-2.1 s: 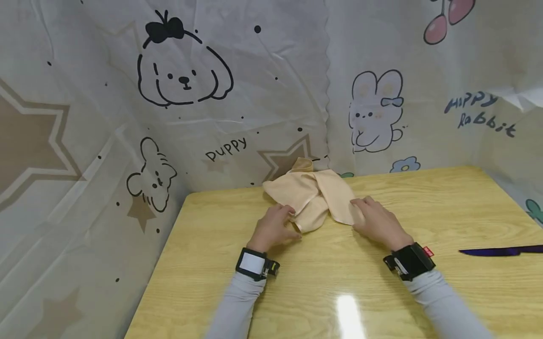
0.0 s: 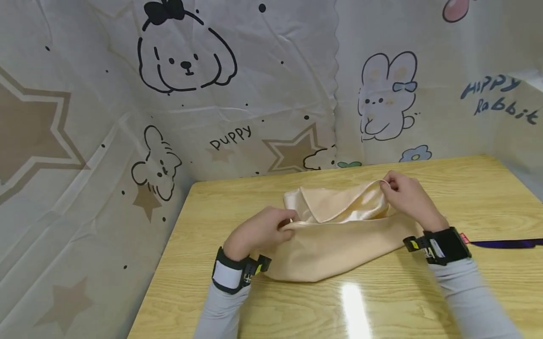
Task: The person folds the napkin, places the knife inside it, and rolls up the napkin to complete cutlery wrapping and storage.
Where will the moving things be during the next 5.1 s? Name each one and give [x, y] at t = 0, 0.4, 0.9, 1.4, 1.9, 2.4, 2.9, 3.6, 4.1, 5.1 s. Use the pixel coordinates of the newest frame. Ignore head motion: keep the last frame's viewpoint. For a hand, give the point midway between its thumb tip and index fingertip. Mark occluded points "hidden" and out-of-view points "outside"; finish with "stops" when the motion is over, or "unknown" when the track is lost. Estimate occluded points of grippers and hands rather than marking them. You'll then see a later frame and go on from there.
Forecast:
peach satin napkin: [335, 234] [361, 242] [352, 249] [349, 246] [339, 237] [338, 234] [335, 227] [343, 239] [348, 254] [347, 255]
right hand: [372, 186] [400, 192] [350, 212] [363, 199] [396, 175] [377, 206] [376, 200] [425, 238] [433, 264] [426, 292]

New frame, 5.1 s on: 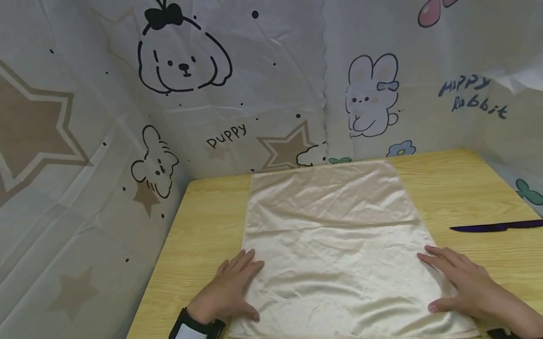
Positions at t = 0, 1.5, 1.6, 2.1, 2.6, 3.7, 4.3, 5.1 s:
peach satin napkin: [338, 243] [336, 243] [337, 243] [336, 234] [336, 231] [370, 213] [371, 213] [374, 214]
left hand: [257, 282] [219, 203] [219, 203] [220, 203] [220, 204] [221, 204] [221, 203] [263, 186]
right hand: [410, 274] outside [244, 336] [269, 272] [322, 202] [378, 170] [380, 174] [382, 172]

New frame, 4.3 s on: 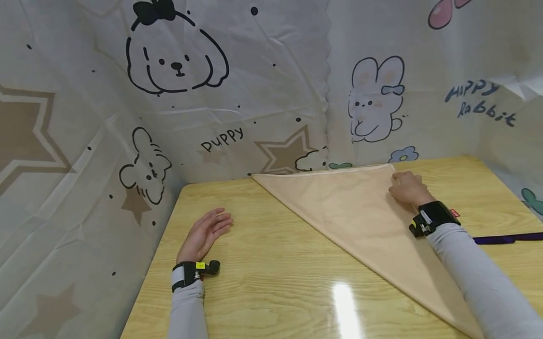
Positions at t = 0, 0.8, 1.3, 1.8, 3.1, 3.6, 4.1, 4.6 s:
peach satin napkin: [373, 221] [376, 221] [372, 225] [376, 228] [327, 242] stops
purple knife: [507, 239] [507, 239] [507, 239] [507, 239] [507, 239] [507, 239] [507, 238] [492, 233]
left hand: [216, 210] [261, 192] [265, 177] [267, 184] [212, 269] [212, 263] stops
right hand: [382, 180] [385, 179] [447, 270] [462, 326] [465, 260] [488, 246] [507, 231] [496, 236]

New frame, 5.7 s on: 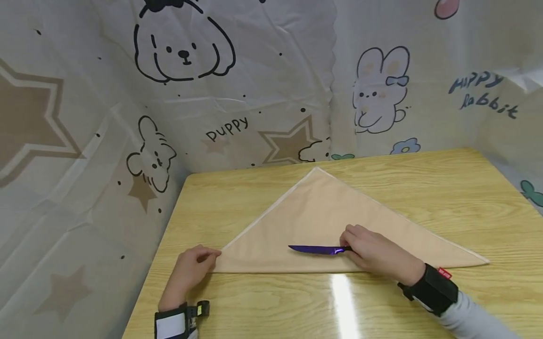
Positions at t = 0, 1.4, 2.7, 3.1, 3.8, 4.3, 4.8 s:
peach satin napkin: [329, 231] [330, 231] [349, 228] [349, 223] [349, 224] [346, 228] [344, 228]
purple knife: [333, 250] [362, 258] stops
left hand: [215, 250] [199, 261] [315, 242] [353, 250] [364, 260] [261, 208] [245, 207]
right hand: [336, 248] [467, 251] [458, 251] [457, 251] [458, 252] [457, 252] [457, 247]

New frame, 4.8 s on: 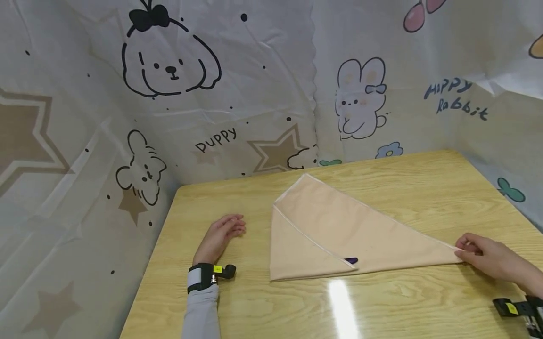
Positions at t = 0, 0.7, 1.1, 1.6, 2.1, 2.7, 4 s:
peach satin napkin: [333, 232] [324, 233] [314, 231] [314, 229] [313, 228] [311, 231] [311, 222]
left hand: [236, 215] [235, 215] [236, 216] [235, 215] [243, 216] [281, 270] [282, 255]
right hand: [441, 245] [375, 229] [325, 232] [273, 263] [273, 264] [338, 271] [332, 251]

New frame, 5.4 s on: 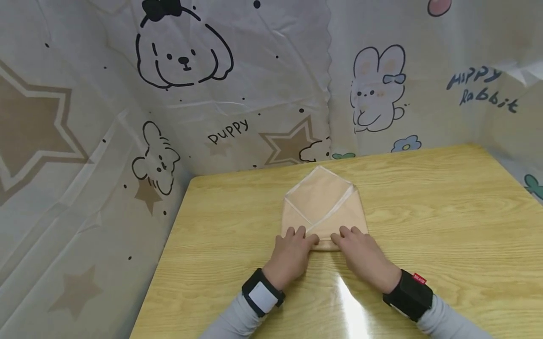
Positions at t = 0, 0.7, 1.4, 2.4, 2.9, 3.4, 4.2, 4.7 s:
left hand: [305, 242] [300, 236] [296, 239] [300, 232] [299, 229] [297, 234] [293, 238] [297, 233]
right hand: [333, 241] [336, 236] [338, 236] [335, 231] stops

